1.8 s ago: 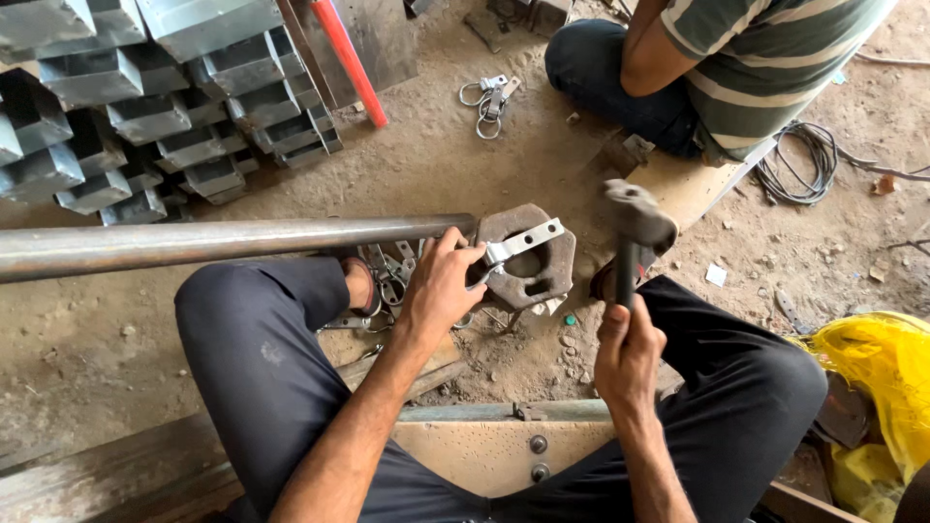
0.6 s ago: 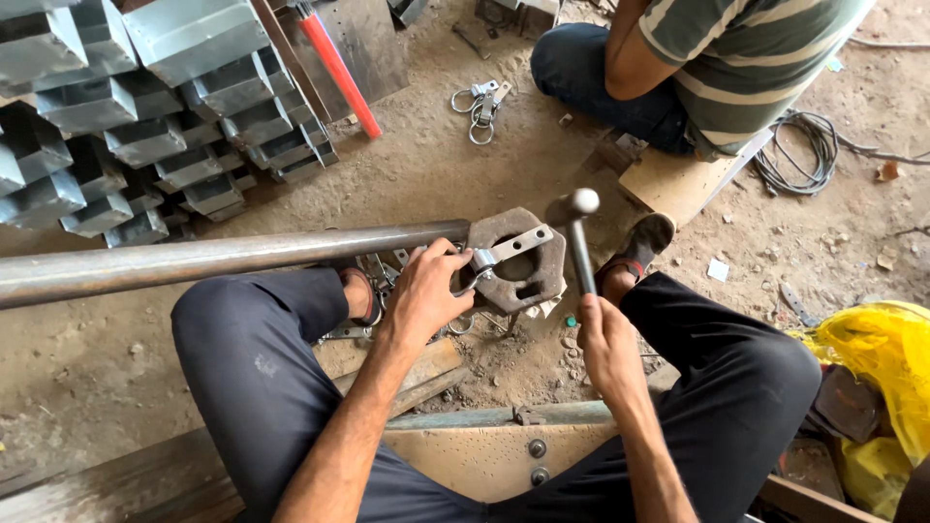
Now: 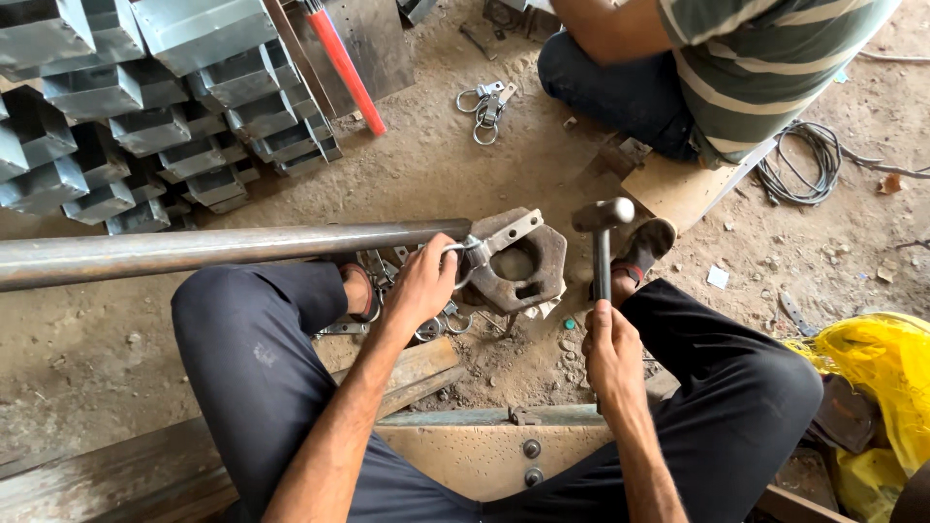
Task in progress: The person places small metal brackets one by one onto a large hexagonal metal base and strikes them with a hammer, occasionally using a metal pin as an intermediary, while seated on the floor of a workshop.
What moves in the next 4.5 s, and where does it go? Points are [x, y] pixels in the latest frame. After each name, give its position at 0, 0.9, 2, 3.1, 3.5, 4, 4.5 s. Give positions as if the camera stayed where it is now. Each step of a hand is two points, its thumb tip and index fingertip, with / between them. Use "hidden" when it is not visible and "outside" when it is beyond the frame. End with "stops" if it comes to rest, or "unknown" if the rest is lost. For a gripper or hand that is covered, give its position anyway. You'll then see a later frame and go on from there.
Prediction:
steel hammer with dark handle: [602, 254] [610, 250] [600, 257] [564, 264] [593, 252] [576, 256] [594, 278]
metal strap bracket with ring: [494, 243] [503, 255] [505, 252] [489, 251] [496, 242] [481, 262] [469, 262]
left hand: [456, 251]/[451, 244] [473, 297]/[459, 244] [477, 294]/[462, 238] [477, 278]/[458, 241] [471, 251]/[461, 244] [442, 305]/[435, 256] [432, 309]/[425, 259]
right hand: [602, 299]/[588, 332] [599, 306]/[584, 321] [598, 310]/[581, 330] [575, 308]/[573, 335] [595, 303]/[580, 329] [585, 307]/[574, 333] [588, 335]/[569, 349]

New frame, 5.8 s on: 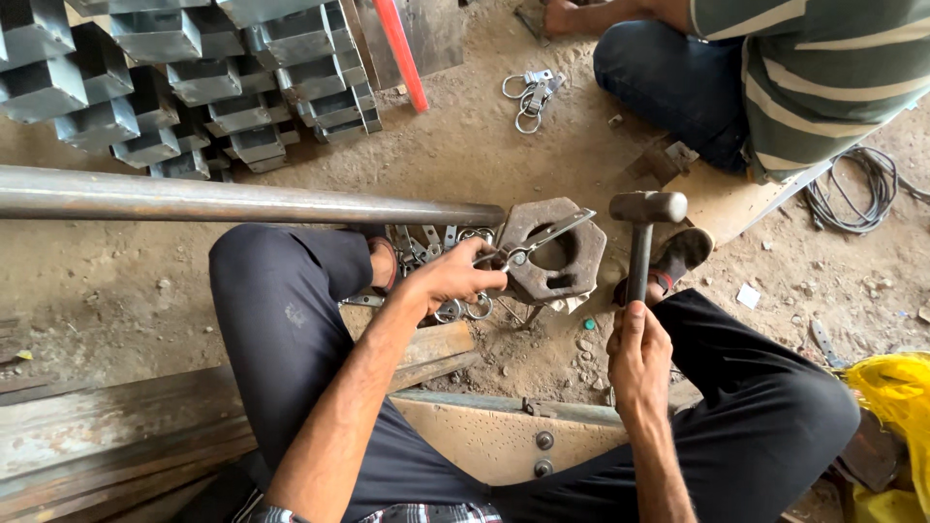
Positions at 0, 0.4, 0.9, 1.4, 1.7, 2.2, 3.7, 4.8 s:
steel hammer with dark handle: [641, 251] [622, 253] [572, 264] [579, 267] [623, 268] [651, 279] [567, 279] [568, 278]
metal strap bracket with ring: [533, 245] [506, 242] hidden hidden hidden hidden hidden hidden
left hand: [502, 283]/[497, 263] [477, 278]/[464, 231] [431, 302]/[413, 263] [482, 292]/[463, 262] [521, 256]/[488, 234] [531, 244]/[504, 229] [525, 287]/[529, 223] [524, 284]/[529, 218]
right hand: [637, 304]/[614, 331] [628, 304]/[608, 333] [595, 317]/[598, 332] [591, 320]/[586, 345] [610, 317]/[605, 342] [628, 318]/[620, 342] [556, 316]/[566, 310] [558, 316]/[569, 313]

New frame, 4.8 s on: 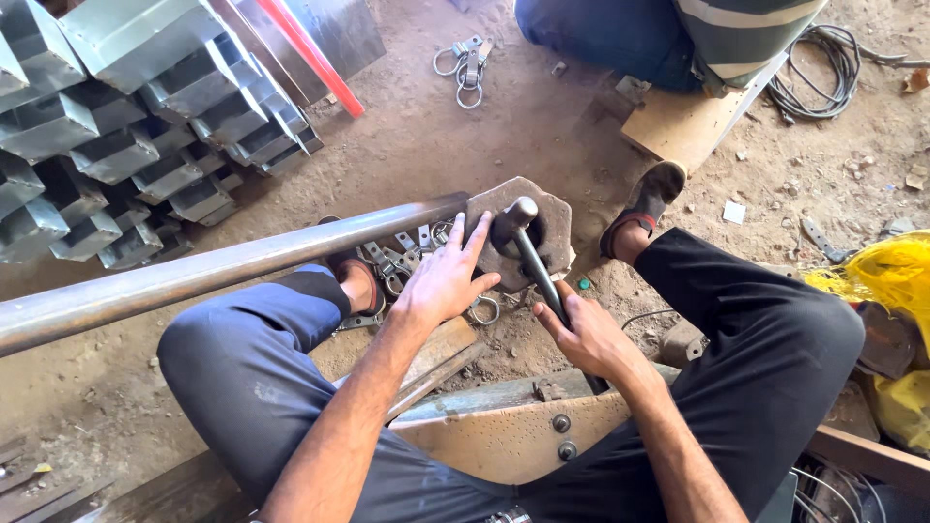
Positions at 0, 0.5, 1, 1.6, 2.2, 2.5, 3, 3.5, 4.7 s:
steel hammer with dark handle: [535, 266] [559, 267] [559, 267] [559, 267] [559, 267] [559, 267] [559, 267] [559, 267] [603, 269]
small bent metal bracket: hidden hidden hidden hidden hidden hidden hidden [893, 265] [535, 252]
left hand: [497, 280]/[484, 211] [498, 274]/[478, 208] [496, 269]/[479, 201] [492, 270]/[476, 204] [478, 268]/[464, 201] [476, 268]/[463, 202] [479, 272]/[467, 209] [557, 257]/[559, 220] [546, 269]/[532, 252]
right hand: [536, 305]/[548, 296] [580, 243]/[587, 236] [556, 244]/[576, 198] [559, 247]/[581, 198] [546, 250]/[569, 198] [591, 229]/[589, 200] outside [905, 290]/outside [594, 324]/[600, 295]

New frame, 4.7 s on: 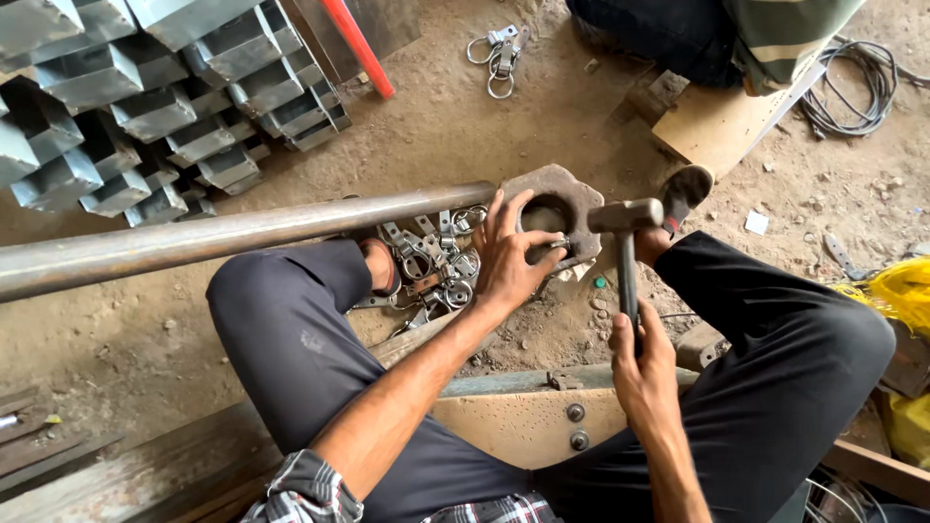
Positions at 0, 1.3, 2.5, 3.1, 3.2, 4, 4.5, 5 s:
steel hammer with dark handle: [626, 264] [633, 215] [642, 289] [671, 342] [678, 343] [677, 333] [672, 327] [623, 274]
small bent metal bracket: [558, 244] [565, 246] [563, 241] [547, 208] [538, 212] [561, 243] stops
left hand: [568, 261]/[555, 244] [567, 280]/[550, 243] [570, 257]/[551, 235] [552, 207]/[540, 212] [544, 214]/[527, 213] [596, 236]/[562, 237] [588, 264]/[570, 236] [580, 265]/[561, 238]
right hand: [615, 318]/[622, 290] [633, 301]/[651, 238] [643, 355]/[661, 303] [673, 420]/[694, 370] [676, 418]/[700, 368] [678, 396]/[693, 347] [672, 389]/[691, 341] [631, 343]/[642, 287]

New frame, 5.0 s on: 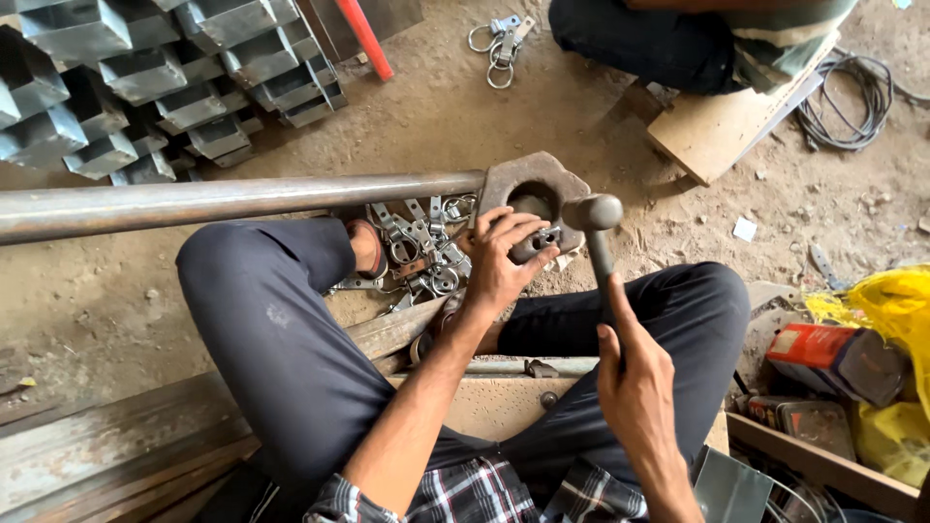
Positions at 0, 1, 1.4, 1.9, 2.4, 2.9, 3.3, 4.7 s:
steel hammer with dark handle: [600, 261] [642, 289] [640, 288] [635, 288] [645, 288] [646, 289] [621, 280] [532, 111]
small bent metal bracket: [545, 238] [548, 238] [570, 233] [564, 243] [526, 220] [522, 174] [504, 159] [515, 155]
left hand: [562, 254]/[545, 227] [551, 254]/[545, 233] [575, 240]/[565, 225] [573, 255]/[562, 230] [555, 219]/[533, 206] [538, 184]/[524, 162] [521, 160]/[507, 151] [521, 182]/[513, 146]
right hand: [603, 329]/[618, 274] [635, 350]/[660, 302] [633, 350]/[656, 305] [619, 342]/[641, 308] [629, 352]/[641, 319] [630, 347]/[644, 318] [616, 338]/[626, 309] [555, 159]/[541, 105]

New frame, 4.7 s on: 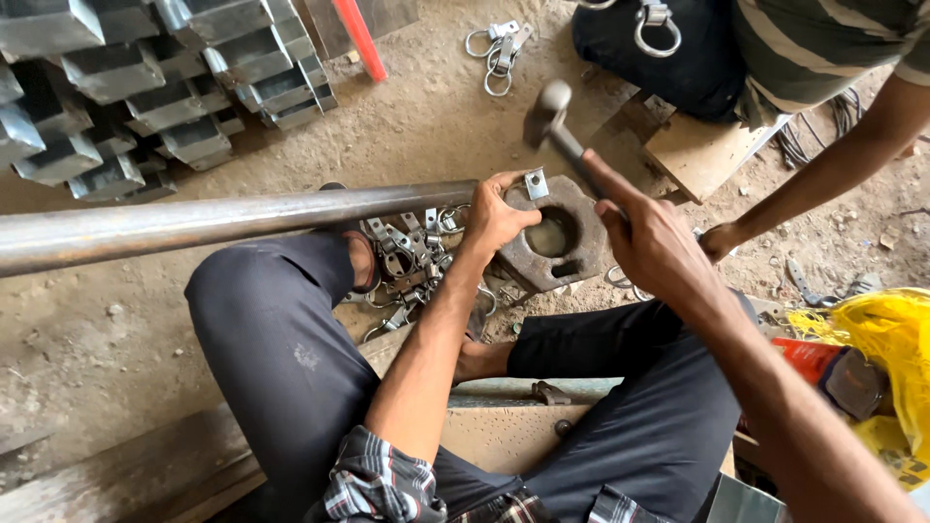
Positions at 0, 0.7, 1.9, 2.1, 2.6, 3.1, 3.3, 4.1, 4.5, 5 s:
steel hammer with dark handle: [575, 154] [587, 107] [634, 111] [612, 103] [628, 169] [677, 350] [700, 342] [727, 326] [701, 449] [667, 519]
small bent metal bracket: [535, 185] [533, 187] [544, 192] [537, 190] [540, 195] [562, 262] [565, 276] [608, 284] [634, 289] [634, 289]
left hand: [541, 213]/[533, 174] [538, 216]/[534, 184] [541, 220]/[532, 182] [538, 220]/[536, 184] [551, 220]/[538, 182] [578, 274]/[559, 243] [582, 289]/[563, 258] [675, 325]/[633, 267] [696, 386]/[669, 362] [659, 479]/[670, 455]
right hand: [597, 206]/[585, 149] [625, 180]/[614, 126] [657, 168]/[649, 106] [641, 176]/[631, 120] [651, 233]/[654, 161] [680, 397]/[685, 352] [700, 388]/[708, 346] [694, 380]/[730, 341] [683, 520]/[707, 472] outside

